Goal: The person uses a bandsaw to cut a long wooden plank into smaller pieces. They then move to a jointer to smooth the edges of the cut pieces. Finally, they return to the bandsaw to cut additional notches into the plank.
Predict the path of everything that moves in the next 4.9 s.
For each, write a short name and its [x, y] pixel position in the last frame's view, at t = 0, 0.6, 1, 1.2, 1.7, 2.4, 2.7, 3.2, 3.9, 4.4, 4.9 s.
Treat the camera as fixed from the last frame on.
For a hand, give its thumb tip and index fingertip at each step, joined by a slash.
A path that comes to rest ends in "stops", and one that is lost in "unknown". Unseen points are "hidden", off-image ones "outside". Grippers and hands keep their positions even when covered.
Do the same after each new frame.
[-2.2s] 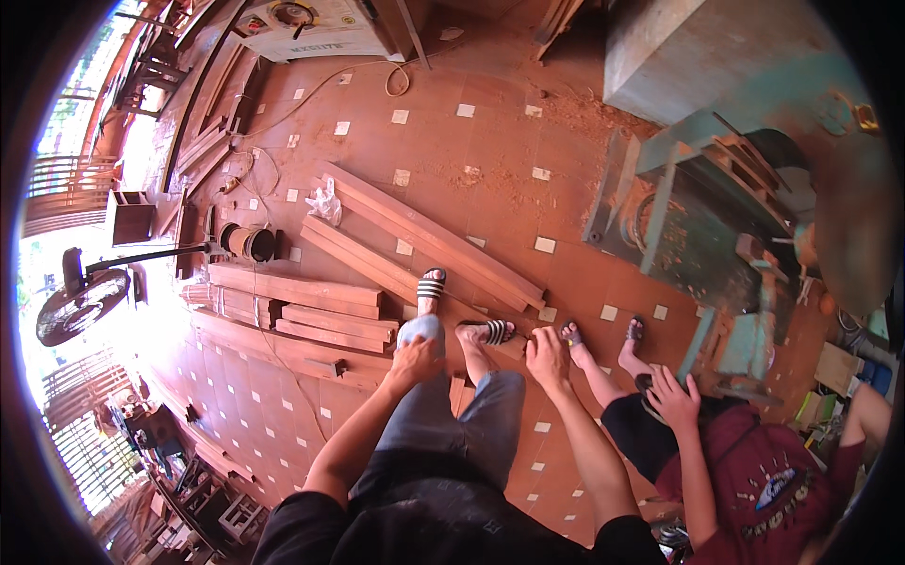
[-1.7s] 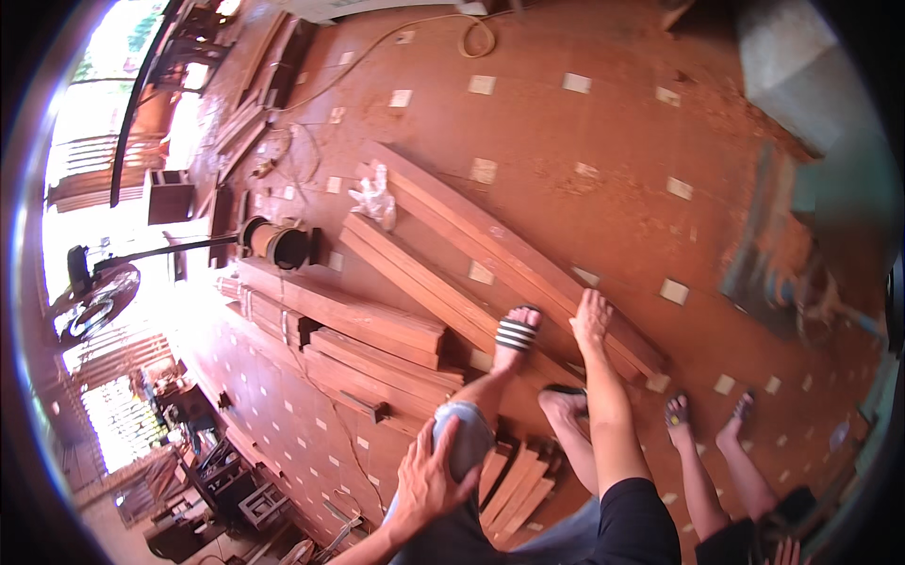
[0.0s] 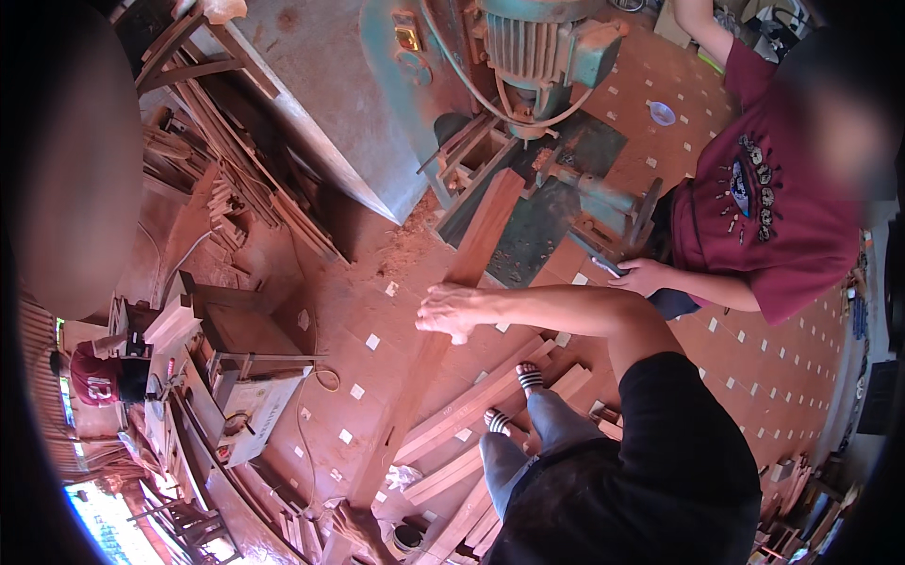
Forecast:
long curved wooden plank with mortise: [423, 356] [414, 321] [418, 324] [415, 317] [415, 291] [425, 286] [424, 292] [438, 274] [469, 229] [463, 232] [466, 225]
silver wrench: hidden hidden hidden hidden hidden hidden hidden hidden hidden [569, 173] [588, 142]
left hand: [360, 505]/[344, 501] [351, 459]/[328, 450] [353, 460]/[330, 447] [351, 452]/[327, 440] [329, 433]/[310, 423] [330, 435]/[312, 421] [341, 415]/[325, 398] [362, 391]/[345, 374] [460, 262]/[430, 249] [454, 268]/[427, 261] [522, 238]/[509, 210]
right hand: [456, 337]/[436, 322] [459, 287]/[432, 271] [458, 286]/[437, 273] [453, 274]/[441, 264] [448, 257]/[434, 249] [624, 187]/[635, 171] [655, 151]/[669, 143] [637, 185]/[646, 169] [610, 183]/[614, 181] [585, 188]/[592, 189] [597, 163]/[607, 166]

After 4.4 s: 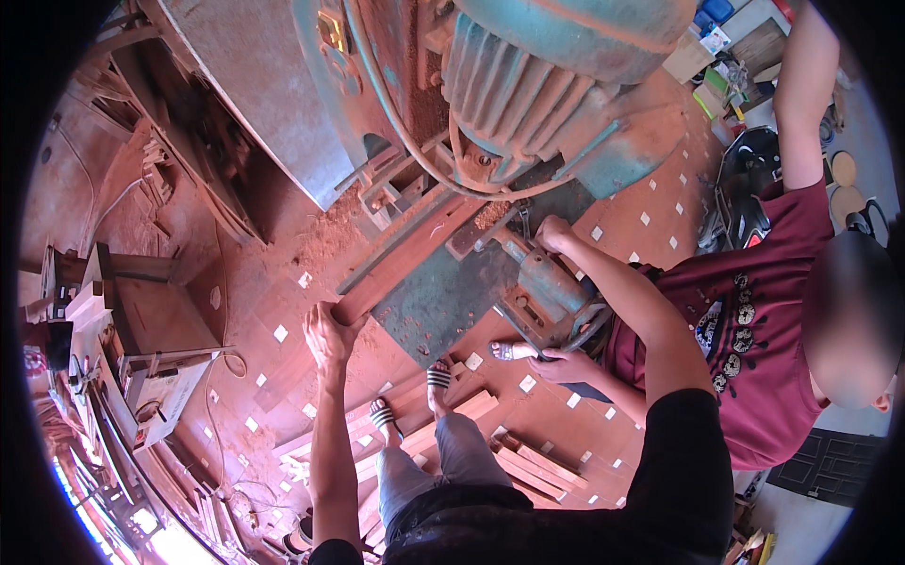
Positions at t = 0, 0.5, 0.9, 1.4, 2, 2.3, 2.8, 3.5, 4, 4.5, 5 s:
long curved wooden plank with mortise: [382, 274] [385, 274] [409, 256] [399, 260] [399, 260] [399, 260] [399, 260] [391, 263] [394, 263] [390, 267] [383, 272]
silver wrench: [525, 222] [560, 216] [484, 261] [523, 250] [545, 206] [564, 207] [542, 215] [547, 228] stops
metal clamp handwheel: [587, 326] [587, 326] [587, 326] [587, 326] [587, 326] [587, 326] [587, 326] [606, 321] [616, 339] [609, 329] [593, 314]
left hand: [365, 314]/[335, 303] [446, 302]/[438, 268] [413, 309]/[398, 262] [462, 304]/[458, 261] [464, 256]/[460, 243] [463, 256]/[460, 251] [470, 258]/[466, 249] [353, 319]/[342, 291] [355, 314]/[348, 289] [356, 317]/[344, 290] [354, 321]/[337, 297]
right hand: [539, 240]/[546, 242] [562, 236]/[572, 240] [499, 276]/[505, 281] [537, 273]/[543, 279] [562, 219]/[562, 220] [567, 221]/[569, 225] [553, 228]/[560, 239] [593, 314]/[601, 322] [637, 285]/[630, 306] [617, 284]/[621, 303] [627, 268]/[631, 278]

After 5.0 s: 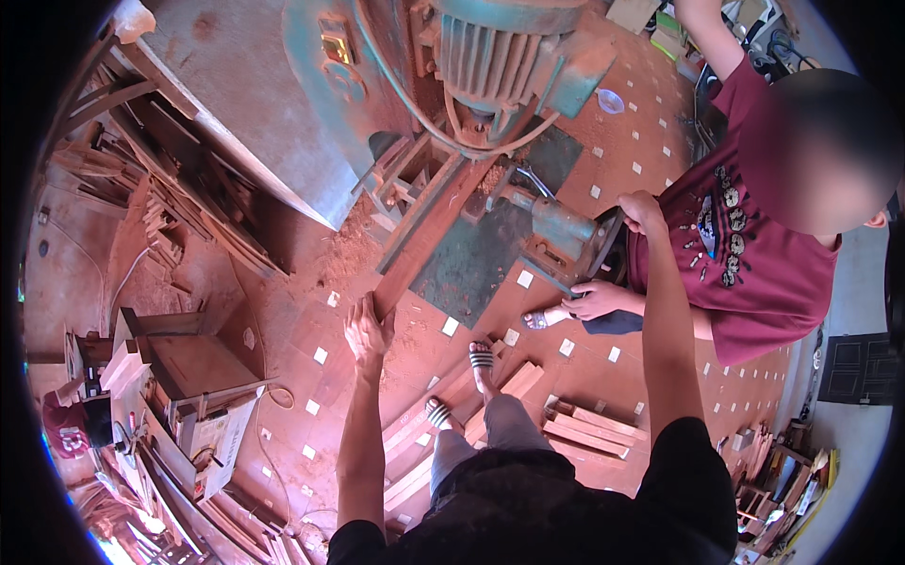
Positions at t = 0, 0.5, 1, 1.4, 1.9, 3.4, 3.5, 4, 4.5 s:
long curved wooden plank with mortise: [410, 258] [419, 256] [412, 254] [422, 235] [442, 238] hidden hidden hidden hidden
left hand: [393, 309]/[373, 291] [405, 298]/[384, 279] [399, 298]/[377, 283] [394, 293]/[373, 282] [592, 231]/[570, 214] [690, 363]/[686, 359] [715, 376]/[713, 371] [681, 478]/[679, 472] [650, 530]/[648, 524]
right hand: [621, 198]/[628, 206] [627, 201]/[634, 209] [616, 228]/[615, 250] [596, 230]/[606, 236] [552, 417]/[554, 419] [607, 498]/[600, 497] [598, 508]/[591, 504] [568, 537]/[565, 533] outside

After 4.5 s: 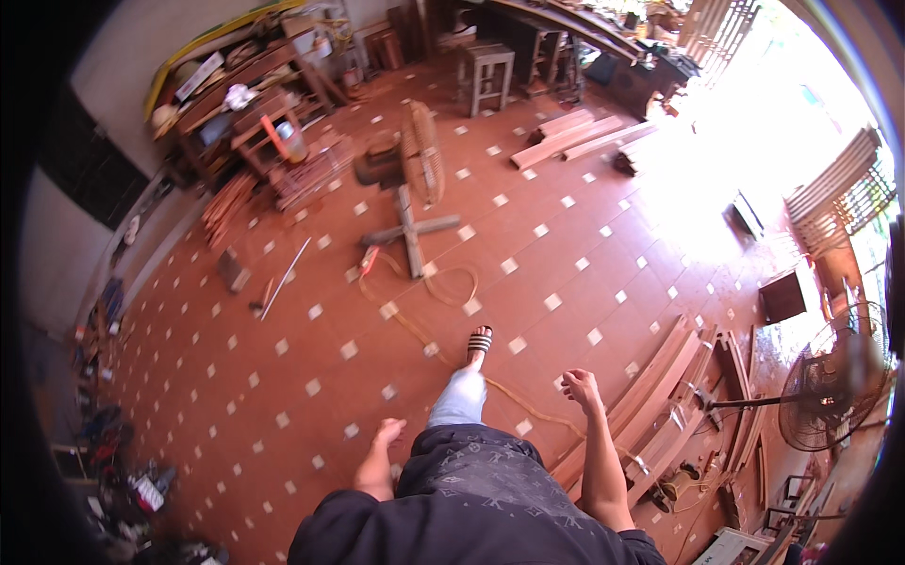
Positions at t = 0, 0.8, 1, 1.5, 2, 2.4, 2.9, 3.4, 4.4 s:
curved wooden plank marked T10 with slotted end: [573, 20] [573, 20] [573, 20] [573, 20] [573, 20] [547, 16] [538, 18] [549, 43] [571, 43]
left hand: [407, 419]/[406, 424] [498, 184]/[493, 200] [490, 144]/[494, 170] [460, 68]/[459, 75] [481, 13]/[477, 21] [478, 6]/[471, 7] [484, 2]/[479, 5] [503, 6]/[503, 4] [519, 8]/[519, 7]
right hand: [568, 374]/[563, 376] [593, 262]/[592, 264] [588, 159]/[588, 166] [540, 89]/[540, 96] [562, 43]/[562, 56] [574, 41]/[575, 47] [577, 42]/[576, 48] [610, 56]/[611, 59] [606, 43]/[607, 50]

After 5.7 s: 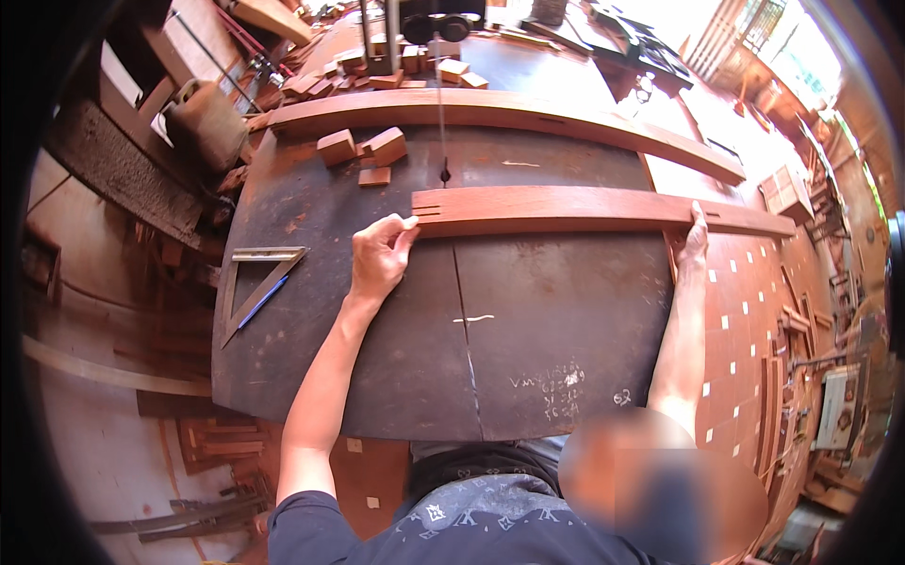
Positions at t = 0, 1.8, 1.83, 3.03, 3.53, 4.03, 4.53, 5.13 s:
left hand: [426, 222]/[420, 223] [429, 207]/[424, 205] [429, 205]/[425, 204] [426, 201]/[424, 203] stops
right hand: [708, 206]/[697, 214] [701, 201]/[696, 196] stops

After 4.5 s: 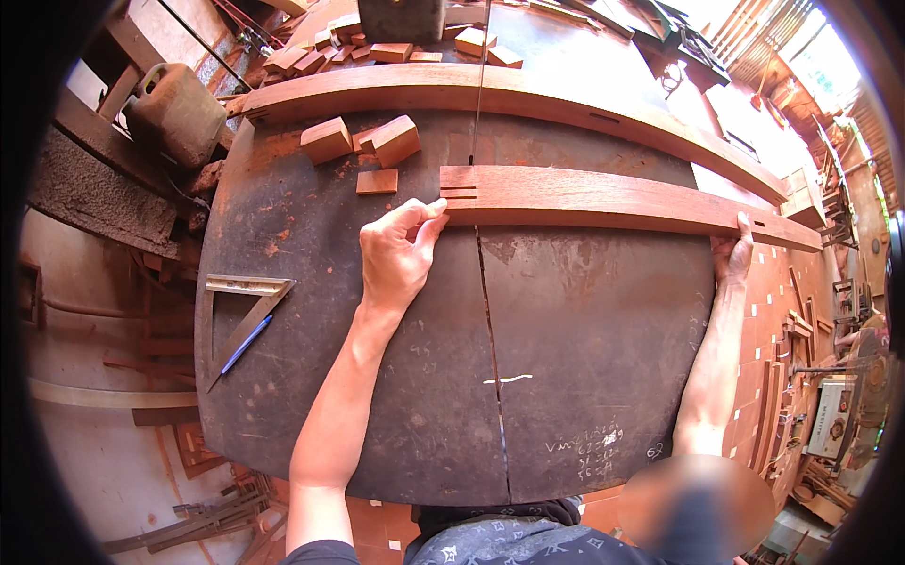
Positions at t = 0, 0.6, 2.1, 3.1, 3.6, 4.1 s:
left hand: [436, 214]/[434, 220] [438, 212]/[436, 217] [444, 211]/[437, 206] [438, 200]/[439, 197] stops

